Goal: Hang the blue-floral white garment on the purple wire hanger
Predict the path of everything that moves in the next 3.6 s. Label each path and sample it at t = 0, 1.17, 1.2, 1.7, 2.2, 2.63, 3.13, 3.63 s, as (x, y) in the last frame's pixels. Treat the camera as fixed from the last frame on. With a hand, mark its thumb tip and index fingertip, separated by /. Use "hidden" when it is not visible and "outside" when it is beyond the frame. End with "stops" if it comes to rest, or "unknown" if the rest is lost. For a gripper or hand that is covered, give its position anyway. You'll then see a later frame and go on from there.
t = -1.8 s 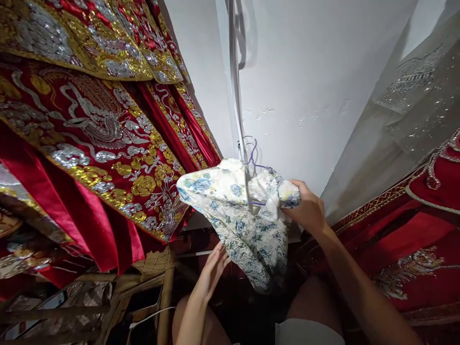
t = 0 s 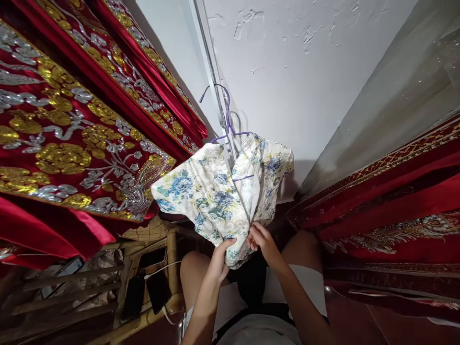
white garment with blue floral print: (229, 196) (240, 185) (239, 186) (229, 185) (232, 195) (248, 233) (242, 220) (239, 210)
left hand: (236, 240)/(240, 235) (254, 226)/(252, 230) (254, 224)/(252, 226) (200, 165)/(209, 161) (188, 211)/(187, 205) (242, 225)/(245, 227) (225, 232)/(229, 233) (195, 219)/(191, 221)
right hand: (247, 228)/(249, 236) (242, 153)/(240, 165) (242, 155)/(240, 167) (241, 181)/(242, 191) (245, 218)/(246, 228) (249, 203)/(236, 220) (242, 174)/(239, 173) (265, 171)/(274, 175)

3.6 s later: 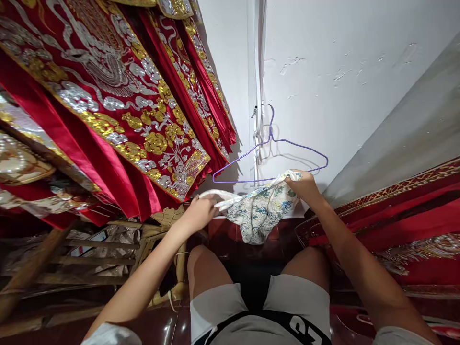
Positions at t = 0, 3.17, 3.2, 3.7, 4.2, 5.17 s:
white garment with blue floral print: (259, 208) (238, 202) (238, 200) (254, 182) (259, 187) (250, 187)
left hand: (219, 209)/(216, 210) (234, 235)/(233, 221) (234, 235)/(233, 221) (260, 222)/(259, 221) (268, 230)/(269, 235) (198, 194)/(198, 188)
right hand: (286, 178)/(294, 183) (258, 230)/(258, 237) (257, 229)/(256, 237) (258, 221)/(260, 229) (258, 149)/(258, 157) (260, 214)/(263, 222)

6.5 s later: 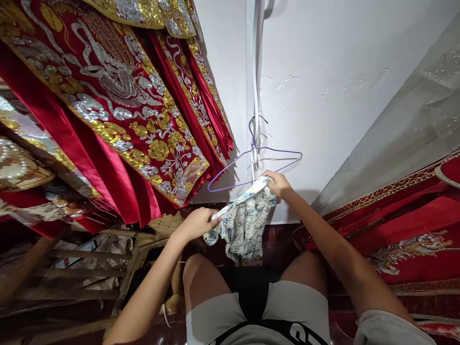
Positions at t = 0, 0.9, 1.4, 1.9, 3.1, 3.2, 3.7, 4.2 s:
white garment with blue floral print: (247, 220) (265, 202) (270, 202) (257, 204) (250, 191) (249, 187) (246, 194) (247, 198)
purple wire hanger: (254, 158) (254, 158) (254, 158) (254, 158) (286, 148) (278, 143) (261, 158) (261, 158)
left hand: (220, 218)/(215, 226) (229, 174)/(234, 172) (214, 169)/(219, 166) unknown
right hand: (268, 185)/(260, 181) (309, 175)/(313, 152) unknown

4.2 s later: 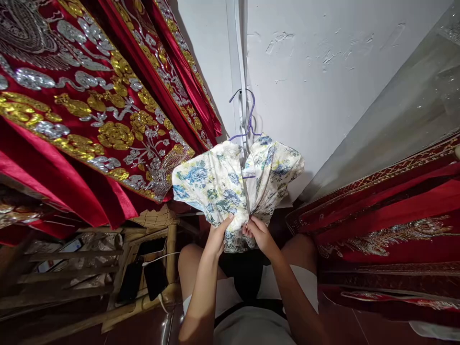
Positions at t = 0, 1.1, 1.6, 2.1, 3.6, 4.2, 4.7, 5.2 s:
white garment with blue floral print: (237, 188) (253, 191) (250, 197) (242, 180) (248, 238) (230, 221) (233, 208) (234, 197)
left hand: (231, 213)/(225, 205) (253, 232)/(255, 235) (252, 163)/(253, 163) (192, 170)/(191, 182) (250, 225)/(253, 219) (228, 193)/(221, 204) (194, 189)/(193, 190) (210, 151)/(218, 150)
right hand: (244, 219)/(244, 227) (256, 149)/(257, 163) (253, 155)/(254, 169) (250, 196)/(253, 205) (255, 212)/(261, 208) (244, 199)/(246, 195) (261, 165)/(260, 167) (263, 195)/(261, 176)

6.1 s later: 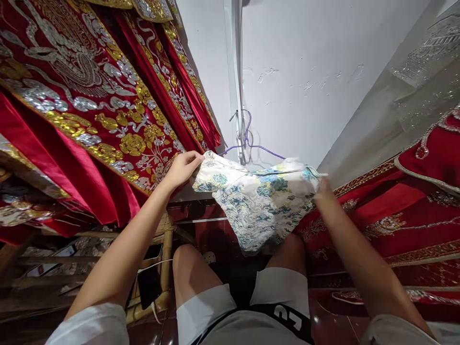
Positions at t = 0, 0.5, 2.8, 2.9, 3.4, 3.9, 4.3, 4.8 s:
white garment with blue floral print: (255, 199) (250, 197) (224, 196) (224, 193) (226, 192) (248, 184) (239, 189) (237, 186)
left hand: (206, 158)/(204, 163) (204, 157)/(200, 157) (223, 221)/(223, 214) (226, 221)/(224, 213) (231, 219)/(227, 214) (240, 222)/(240, 222) (246, 223)/(247, 229) (235, 159)/(238, 161)

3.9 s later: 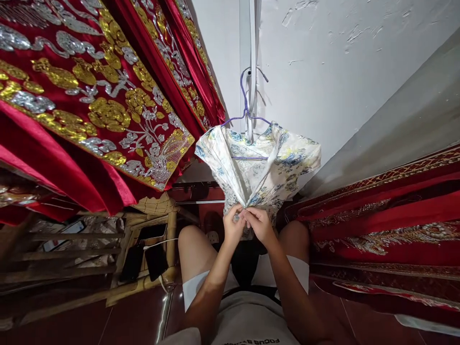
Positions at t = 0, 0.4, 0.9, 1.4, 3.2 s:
white garment with blue floral print: (255, 171) (246, 177) (245, 175) (250, 170) (241, 190)
left hand: (245, 212)/(245, 212) (252, 213)/(252, 219) (244, 141)/(247, 143) (202, 181)/(201, 175) (207, 183)/(200, 183)
right hand: (243, 211)/(240, 220) (255, 133)/(250, 149) (250, 148)/(248, 160) (251, 190)/(250, 201) (265, 161)/(275, 166)

